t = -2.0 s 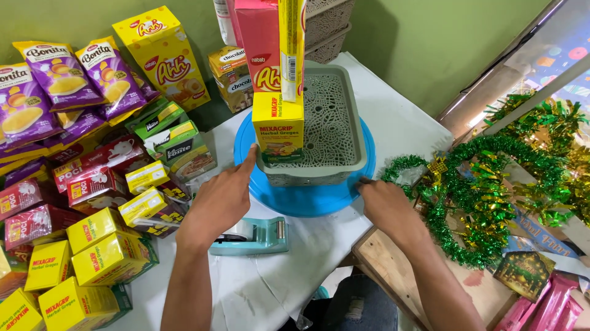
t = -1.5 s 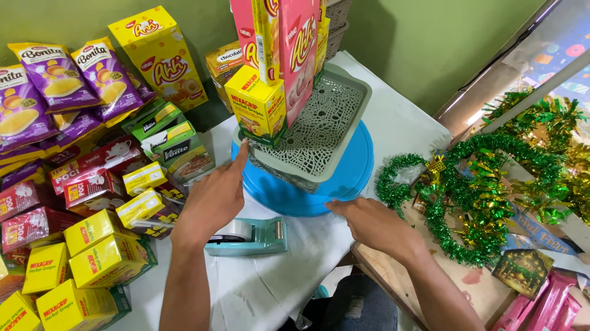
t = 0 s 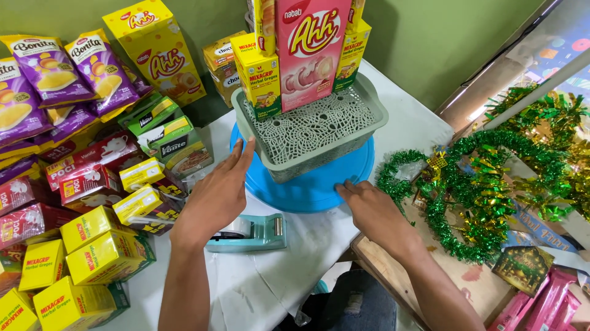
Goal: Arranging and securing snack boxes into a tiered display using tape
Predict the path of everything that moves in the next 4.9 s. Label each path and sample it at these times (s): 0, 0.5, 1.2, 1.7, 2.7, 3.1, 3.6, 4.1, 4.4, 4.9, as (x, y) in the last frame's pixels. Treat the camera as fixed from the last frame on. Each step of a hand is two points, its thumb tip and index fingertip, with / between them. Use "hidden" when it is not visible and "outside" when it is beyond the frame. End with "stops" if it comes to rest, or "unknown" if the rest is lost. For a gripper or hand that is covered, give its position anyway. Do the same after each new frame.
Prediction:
left hand: (237, 184)/(254, 138) (235, 182)/(250, 139) (234, 184)/(247, 138) (232, 184)/(246, 140) (261, 216)/(264, 216) (268, 219)/(267, 220) (267, 221)/(264, 222) (267, 217)/(265, 221) (267, 219)/(266, 220) (244, 225)/(245, 218)
right hand: (357, 200)/(337, 188) (363, 196)/(346, 186) (365, 205)/(355, 190) (365, 205)/(355, 190) (303, 216)/(291, 209) (291, 219)/(282, 214) (290, 220)/(282, 215) (282, 221)/(280, 224) (276, 224)/(277, 226) (282, 224)/(277, 228)

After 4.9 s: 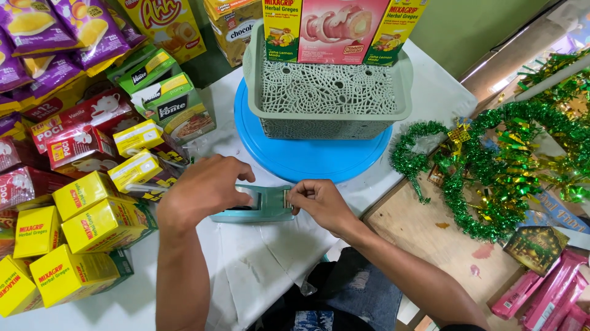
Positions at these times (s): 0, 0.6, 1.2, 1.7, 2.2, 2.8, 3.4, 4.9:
small piece of clear tape: hidden hidden hidden hidden hidden hidden (296, 192) (319, 154)
left hand: (250, 197)/(252, 189) (247, 203)/(253, 189) (249, 204)/(255, 188) (278, 192)/(274, 197) (278, 189)/(271, 196) (281, 188)/(271, 194) (284, 189)/(275, 194) (307, 159)/(307, 164)
right hand: (290, 196)/(285, 200) (295, 195)/(290, 200) (297, 195)/(293, 202) (296, 195)/(296, 202) (295, 195)/(297, 202) (295, 190)/(295, 198) (301, 194)/(297, 205) (330, 158)/(319, 150)

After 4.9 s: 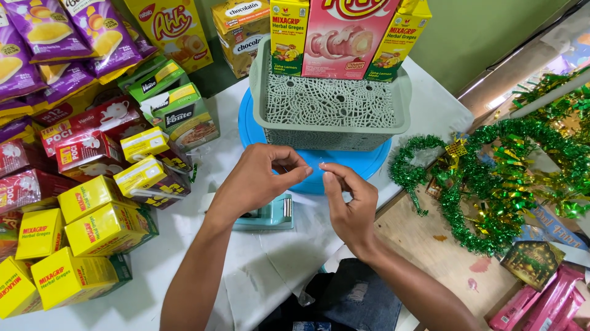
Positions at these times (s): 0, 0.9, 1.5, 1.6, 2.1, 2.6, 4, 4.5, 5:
small piece of clear tape: (320, 165) (307, 169) (294, 149) (290, 150) (288, 149) (231, 125) (168, 97) hidden hidden
left hand: (308, 169)/(307, 175) (296, 171)/(297, 177) (130, 120)/(126, 123) (143, 124)/(150, 123) (129, 119)/(148, 103) (143, 131)/(156, 107) (144, 128)/(158, 107) (143, 131)/(159, 108) (147, 132)/(160, 108)
right hand: (331, 169)/(320, 162) (316, 163)/(314, 165) (296, 146)/(296, 153) (292, 147)/(290, 155) (290, 147)/(288, 154) (233, 125)/(232, 130) (171, 91)/(176, 94) (171, 94)/(185, 87) (172, 88)/(187, 83)

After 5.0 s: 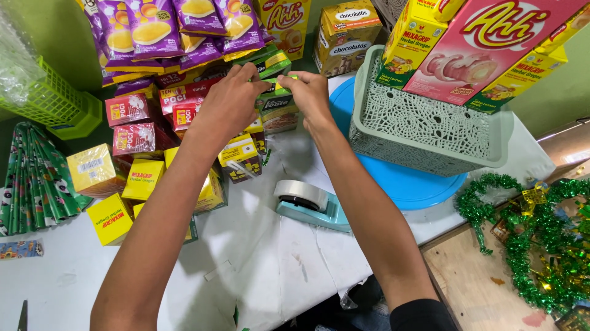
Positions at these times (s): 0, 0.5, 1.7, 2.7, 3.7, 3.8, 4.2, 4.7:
green La Fonte pasta box: (277, 108) (277, 108) (277, 108) (284, 105) (415, 146) (435, 164) (486, 142) (501, 65)
left hand: (247, 111)/(265, 92) (247, 108)/(266, 93) (251, 80)/(265, 68) (281, 98)/(292, 70) (459, 142)/(475, 101) (484, 159)/(505, 123) (564, 132)/(583, 52) (449, 89)/(452, 60)
right hand: (277, 76)/(287, 73) (273, 76)/(281, 78) (298, 70)/(304, 57) (503, 164)/(502, 146) (417, 198)/(445, 146) (418, 197)/(427, 169) (478, 172)/(499, 148) (476, 95)/(513, 79)

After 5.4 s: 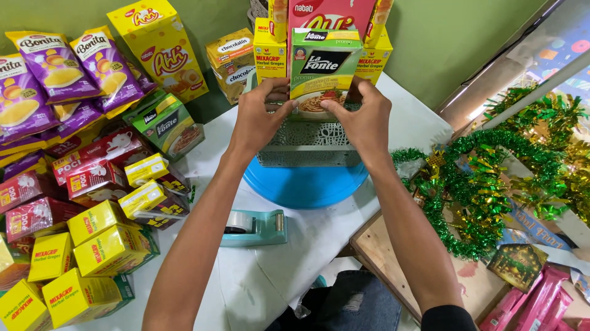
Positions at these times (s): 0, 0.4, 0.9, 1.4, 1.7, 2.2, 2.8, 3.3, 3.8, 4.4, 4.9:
left hand: (296, 102)/(289, 80) (297, 102)/(289, 79) (298, 105)/(289, 82) (297, 106)/(288, 83) (296, 106)/(289, 83) (296, 106)/(289, 83) (298, 104)/(290, 85) (299, 103)/(291, 85) (291, 103)/(279, 81) (225, 135)/(241, 116) (233, 163)/(255, 138)
right hand: (320, 99)/(346, 80) (322, 101)/(347, 79) (322, 103)/(349, 86) (323, 104)/(349, 90) (322, 108)/(350, 91) (321, 109)/(348, 91) (325, 107)/(349, 90) (325, 106)/(349, 88) (343, 105)/(361, 82) (424, 119)/(419, 126) (402, 148)/(393, 122)

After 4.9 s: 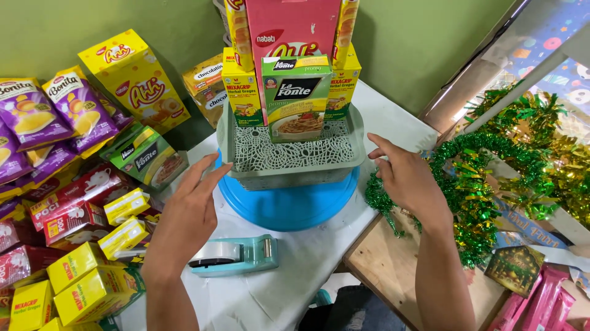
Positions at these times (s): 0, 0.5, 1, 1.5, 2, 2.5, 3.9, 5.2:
left hand: (209, 193)/(229, 166) (212, 197)/(237, 167) (209, 193)/(233, 161) (211, 195)/(233, 163) (211, 200)/(237, 164) (213, 196)/(238, 168) (225, 219)/(227, 209) (195, 197)/(208, 165)
right hand: (380, 161)/(370, 136) (374, 152)/(364, 134) (374, 153)/(363, 135) (372, 155)/(366, 128) (371, 160)/(361, 135) (375, 163)/(361, 136) (364, 201)/(363, 205) (369, 194)/(363, 181)

